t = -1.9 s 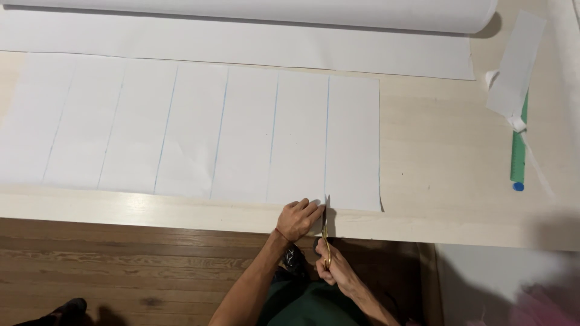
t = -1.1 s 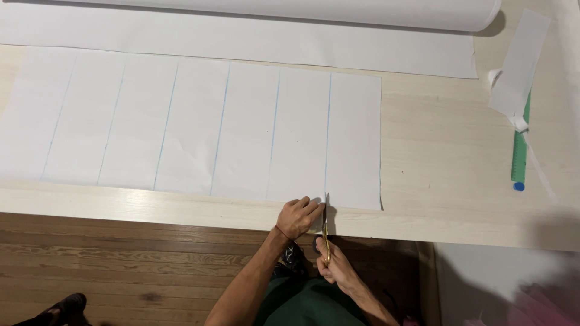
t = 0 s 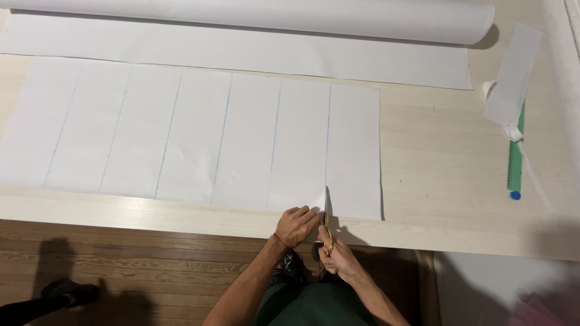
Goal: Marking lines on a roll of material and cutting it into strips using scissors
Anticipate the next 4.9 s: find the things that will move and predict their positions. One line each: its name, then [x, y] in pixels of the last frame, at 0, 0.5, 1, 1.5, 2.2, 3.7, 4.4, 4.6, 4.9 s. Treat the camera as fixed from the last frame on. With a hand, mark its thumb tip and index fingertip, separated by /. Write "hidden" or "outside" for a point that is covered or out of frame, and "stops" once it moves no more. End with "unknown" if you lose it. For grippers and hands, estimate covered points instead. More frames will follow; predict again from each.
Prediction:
gold-handled scissors: [327, 223] [328, 213] [328, 210] [326, 200] [325, 184] [325, 136] [327, 117] [327, 108] [328, 105]
left hand: [318, 215]/[321, 213] [318, 217]/[316, 219] [330, 236]/[324, 215] [329, 240]/[325, 214] [327, 246]/[325, 216] [321, 247]/[325, 213] [324, 242]/[326, 213] [314, 224]/[325, 211] [316, 215]/[323, 209]
right hand: [321, 228]/[311, 239] [322, 219]/[319, 236] [320, 218]/[316, 238] [318, 208]/[319, 224] [318, 189]/[311, 202] [318, 140]/[313, 155] [318, 119]/[317, 136] [318, 109]/[317, 128] [319, 106]/[316, 124]

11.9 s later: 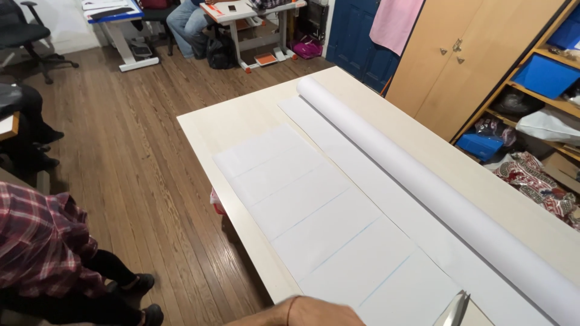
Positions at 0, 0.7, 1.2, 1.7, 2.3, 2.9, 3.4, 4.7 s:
white sheet with blue lines: hidden hidden [323, 237] [318, 221] stops

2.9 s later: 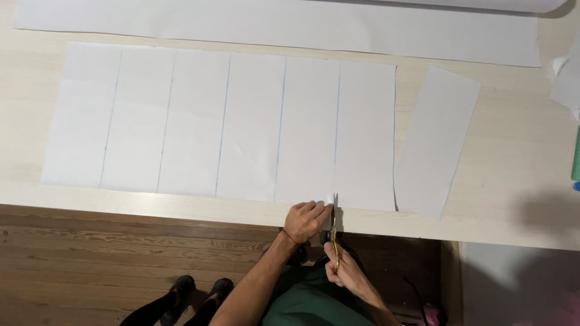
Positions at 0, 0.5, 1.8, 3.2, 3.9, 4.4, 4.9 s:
gold-handled scissors: [333, 233] [334, 231] [336, 211] [336, 183] [336, 163] [336, 148] [336, 136]
left hand: [325, 207]/[330, 204] [327, 207]/[331, 206] [327, 217]/[330, 209] [337, 227]/[330, 210] stops
right hand: [326, 245]/[321, 256] [324, 242]/[323, 256] [330, 218]/[323, 227] [326, 192]/[333, 210] [326, 172]/[320, 183] [326, 157]/[326, 173] [327, 144]/[328, 160]

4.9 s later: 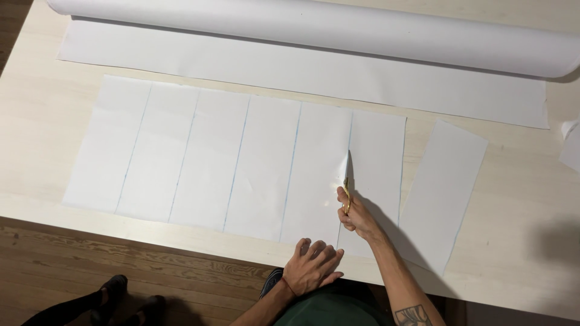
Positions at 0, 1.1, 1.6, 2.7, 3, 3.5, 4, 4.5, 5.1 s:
gold-handled scissors: [347, 181] [349, 153] [350, 143] [352, 130] [351, 129] [352, 130] [354, 130] [424, 169] [462, 207]
white sheet with blue lines: [237, 161] [237, 163] [237, 162] [236, 160] [235, 162] [237, 163] [237, 166] [216, 162] [216, 159]
white rectangular strip: hidden hidden hidden hidden hidden hidden [372, 191] [372, 191] [396, 170]
left hand: [341, 273]/[340, 250] [342, 271]/[340, 250] [342, 273]/[340, 249] [341, 273]/[339, 249] [340, 272]/[337, 250] [340, 274]/[338, 251] [342, 275]/[339, 253] [351, 269]/[356, 245] [383, 239]/[399, 226]
right hand: [337, 189]/[337, 203] [341, 157]/[340, 172] [344, 147]/[338, 162] [342, 131]/[344, 148] [342, 132]/[341, 147] [342, 129]/[345, 147] [346, 128]/[349, 146] [414, 172]/[405, 196] [444, 215]/[448, 208]

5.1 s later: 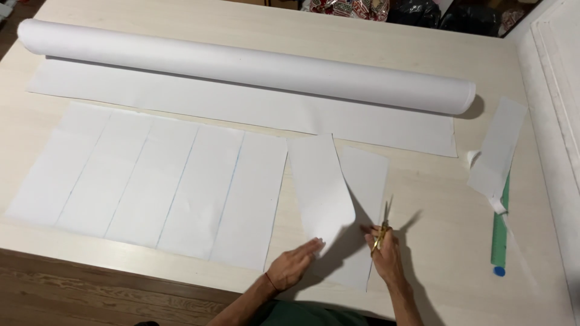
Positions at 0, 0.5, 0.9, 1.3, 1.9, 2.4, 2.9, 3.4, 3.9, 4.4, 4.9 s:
gold-handled scissors: [383, 228] [393, 210] [389, 207] [399, 208] [415, 215] [264, 250] [220, 296] [220, 278] stops
white rectangular strip: [322, 193] [352, 216] stops
left hand: [307, 257]/[321, 244] [326, 281]/[327, 275] [331, 282]/[329, 280] [330, 284]/[331, 280] [299, 276]/[306, 259] [205, 259]/[206, 234] [207, 249]/[206, 247] [209, 250]/[212, 248] [211, 252]/[215, 249] stops
right hand: [366, 235]/[374, 230] [369, 222]/[382, 222] [365, 222]/[384, 224] [375, 218]/[391, 221] [395, 216]/[398, 224] [259, 273]/[254, 277] [210, 306]/[209, 324] [205, 291]/[205, 301] stops

